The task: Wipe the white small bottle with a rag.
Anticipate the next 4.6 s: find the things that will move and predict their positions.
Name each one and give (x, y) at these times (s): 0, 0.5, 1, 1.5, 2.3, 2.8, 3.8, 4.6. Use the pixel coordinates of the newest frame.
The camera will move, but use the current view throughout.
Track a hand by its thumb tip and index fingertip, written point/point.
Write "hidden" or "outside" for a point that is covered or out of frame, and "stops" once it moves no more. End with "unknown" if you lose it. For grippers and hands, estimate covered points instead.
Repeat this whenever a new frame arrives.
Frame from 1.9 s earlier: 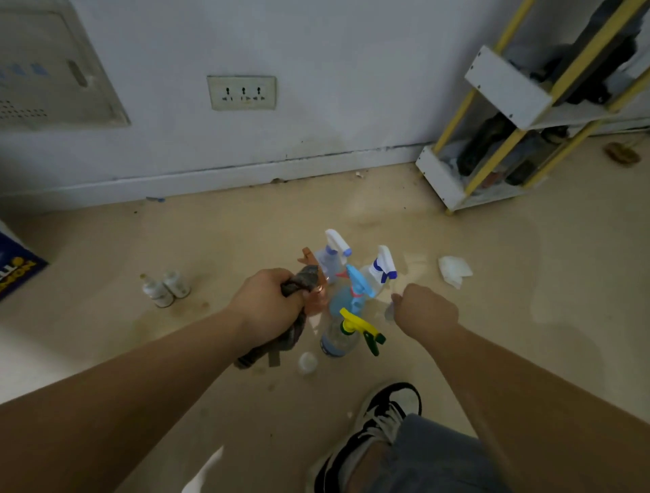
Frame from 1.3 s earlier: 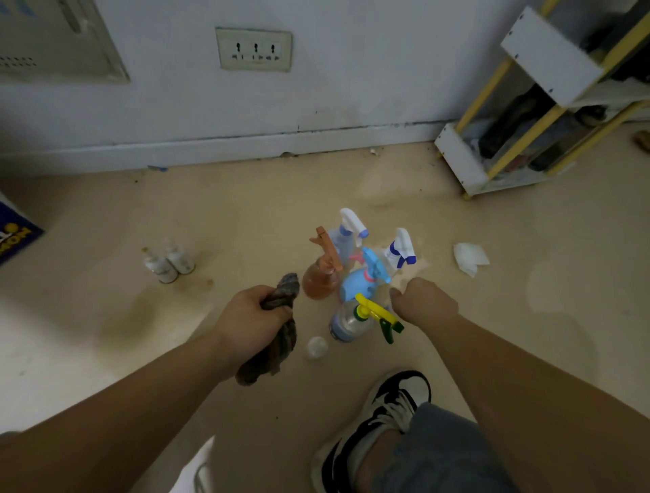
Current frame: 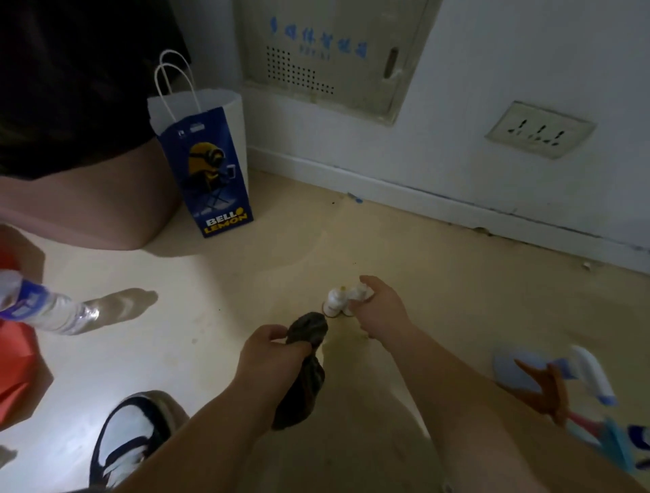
gray-brown striped rag: (304, 372) (303, 371) (360, 395) outside outside outside outside (634, 448)
small white spray bottle: (355, 297) (373, 307) (436, 335) outside outside outside outside outside
left hand: (310, 340)/(289, 329) (313, 359)/(300, 352) (400, 362)/(374, 344) outside/(493, 391) outside outside/(644, 459) (577, 262)/(544, 333) outside
right hand: (352, 299)/(362, 275) (378, 296)/(383, 293) (447, 314)/(469, 319) unknown

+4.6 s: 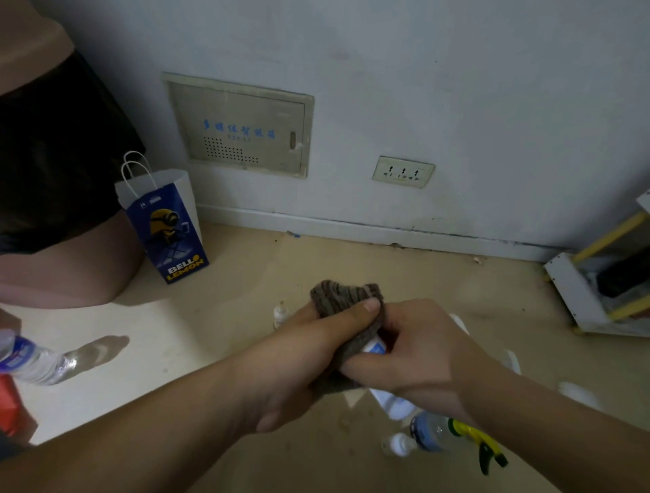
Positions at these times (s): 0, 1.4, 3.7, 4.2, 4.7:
gray-brown striped rag: (343, 310) (341, 276) hidden (375, 321) (318, 344)
small white spray bottle: (382, 374) (368, 313) hidden hidden (365, 314)
left hand: (377, 299)/(388, 310) (371, 271)/(367, 258) unknown
right hand: (342, 352)/(353, 354) (353, 326)/(342, 312) unknown

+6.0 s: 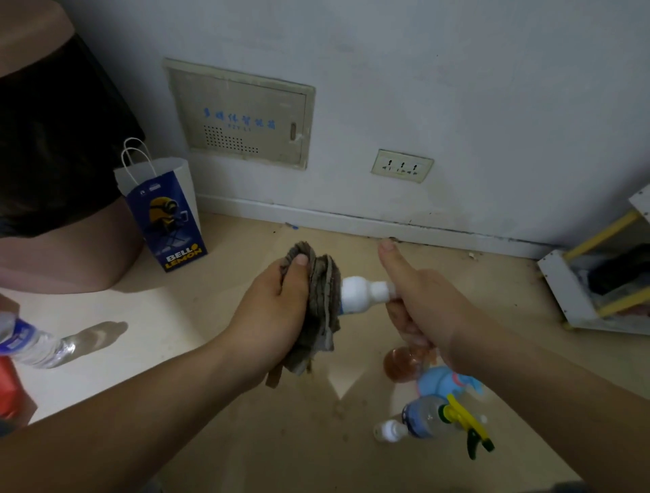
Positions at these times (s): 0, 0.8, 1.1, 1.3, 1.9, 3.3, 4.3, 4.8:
gray-brown striped rag: (315, 308) (377, 299) (358, 306) (313, 345) (313, 326) (350, 327) (298, 351) (322, 320)
small white spray bottle: (355, 295) (349, 317) (347, 325) (345, 330) (355, 304) (320, 385) (348, 307) (367, 286)
left hand: (304, 253)/(321, 279) (374, 347)/(366, 313) (368, 317)/(349, 327) (336, 282)/(323, 328) (315, 270)/(332, 285) (356, 297)/(353, 327) (314, 288)/(328, 333) (313, 275)/(333, 293)
right hand: (379, 244)/(408, 310) (382, 320)/(396, 326) (365, 304)/(370, 334) (373, 282)/(395, 327) (389, 264)/(407, 314) (368, 282)/(396, 332) (390, 263)/(394, 305) (379, 260)/(375, 296)

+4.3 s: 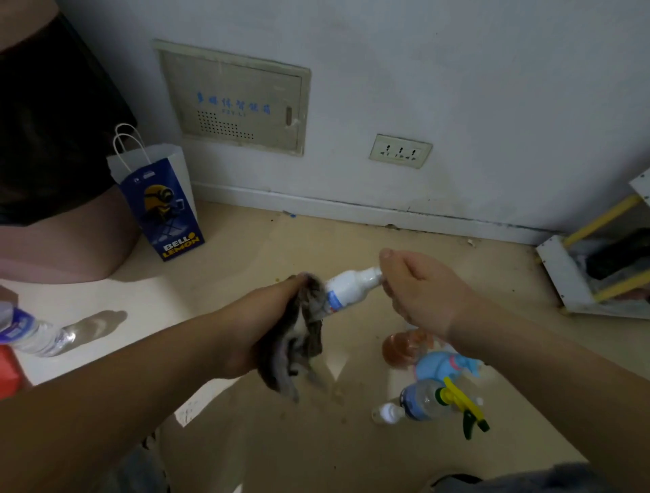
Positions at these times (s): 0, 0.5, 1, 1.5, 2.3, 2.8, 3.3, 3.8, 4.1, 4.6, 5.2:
gray-brown striped rag: (295, 335) (318, 304) (318, 299) (323, 329) (333, 321) (326, 321) (298, 333) (241, 340) (241, 332) (246, 323) (276, 246)
small white spray bottle: (343, 291) (362, 269) (359, 295) (406, 302) (387, 283) (387, 294) (381, 299) (381, 299) (381, 299) (381, 299) hidden
small white spray bottle with yellowish nozzle: (277, 293) (277, 293) (277, 293) (277, 293) (277, 293) (277, 293) (277, 293) (277, 293) (277, 291) (314, 268) (330, 299)
left hand: (309, 273)/(325, 318) (308, 260)/(329, 277) (318, 256)/(333, 276) (334, 266)/(346, 300) (346, 279)/(342, 308) (329, 288)/(337, 308) (302, 297)/(308, 320) (247, 304)/(249, 319) (246, 299)/(247, 314) (257, 305)/(255, 307) (287, 176)/(332, 206)
right hand: (386, 247)/(390, 288) (375, 243)/(370, 280) (343, 315)/(347, 292) (392, 294)/(403, 295) (378, 287)/(387, 276) (381, 303)/(389, 290) (343, 309)/(344, 309) (269, 296)/(288, 278) (270, 296)/(275, 286) (309, 266)/(315, 267) (318, 292)/(336, 293)

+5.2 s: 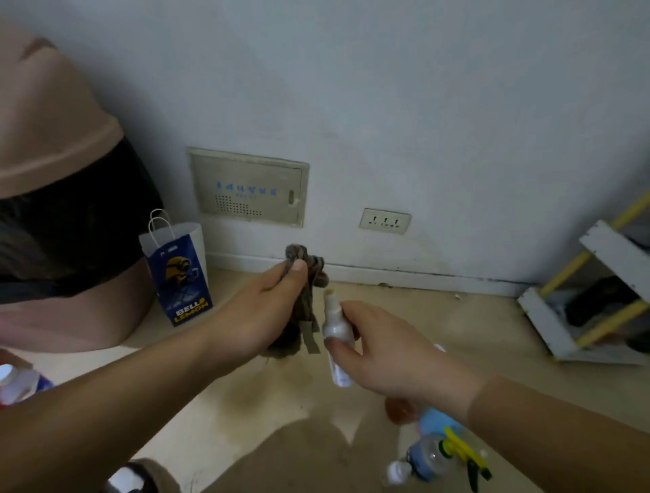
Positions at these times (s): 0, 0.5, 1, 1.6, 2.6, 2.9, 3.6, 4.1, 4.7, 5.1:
gray-brown striped rag: (301, 302) (322, 372) (323, 349) (351, 327) (339, 327) (343, 344) (337, 345) (342, 333) (343, 360) (340, 354)
small white spray bottle with yellowish nozzle: (338, 344) (357, 350) (362, 347) (369, 379) (367, 370) (371, 358) (368, 356) (354, 368) (351, 319) (354, 312)
left hand: (307, 255)/(338, 273) (348, 291)/(346, 320) (324, 285)/(347, 308) (363, 312)/(370, 305) (370, 320)/(378, 315) (369, 317)/(390, 329) (345, 344)/(334, 357) (350, 321)/(341, 295) (325, 330)/(348, 341) (326, 323)/(352, 323)
right hand: (329, 337)/(342, 339) (345, 360)/(355, 352) (351, 349)/(349, 340) (351, 351)/(358, 349) (357, 337)/(350, 340) (360, 335)/(357, 340) (361, 337)/(362, 343) (354, 331)/(340, 327) (349, 331)/(342, 317) (349, 324)/(342, 306)

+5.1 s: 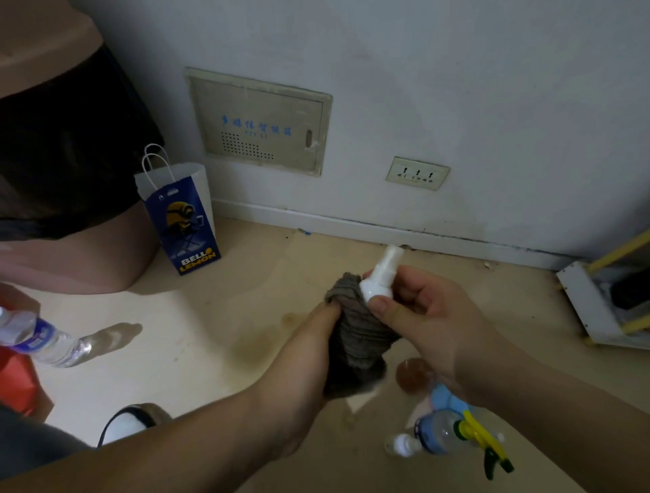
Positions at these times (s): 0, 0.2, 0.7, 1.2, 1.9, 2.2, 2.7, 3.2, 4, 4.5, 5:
gray-brown striped rag: (355, 335) (353, 345) (372, 314) (341, 337) (370, 363) (341, 348) (340, 345) (331, 310) (351, 332) (401, 375) (499, 434)
small white spray bottle with yellowish nozzle: (377, 287) (370, 292) (375, 304) (380, 315) (378, 316) (377, 317) (379, 322) (381, 318) (389, 310) (422, 334) (552, 419)
left hand: (341, 296)/(373, 299) (329, 290)/(363, 302) (367, 321)/(368, 287) (329, 290)/(349, 315) (369, 325)/(362, 322) (326, 293)/(348, 326) (326, 291)/(350, 314) (312, 257)/(332, 289) (338, 265)/(349, 292) (390, 294)/(386, 324) (476, 349)/(503, 389)
right hand: (370, 301)/(363, 277) (374, 277)/(371, 296) (401, 289)/(426, 327) (407, 271)/(427, 324) (391, 283)/(416, 341) (404, 273)/(428, 319) (414, 279)/(431, 332) (416, 276)/(435, 325) (412, 270)/(433, 332) (444, 291)/(466, 351) (590, 388)/(634, 470)

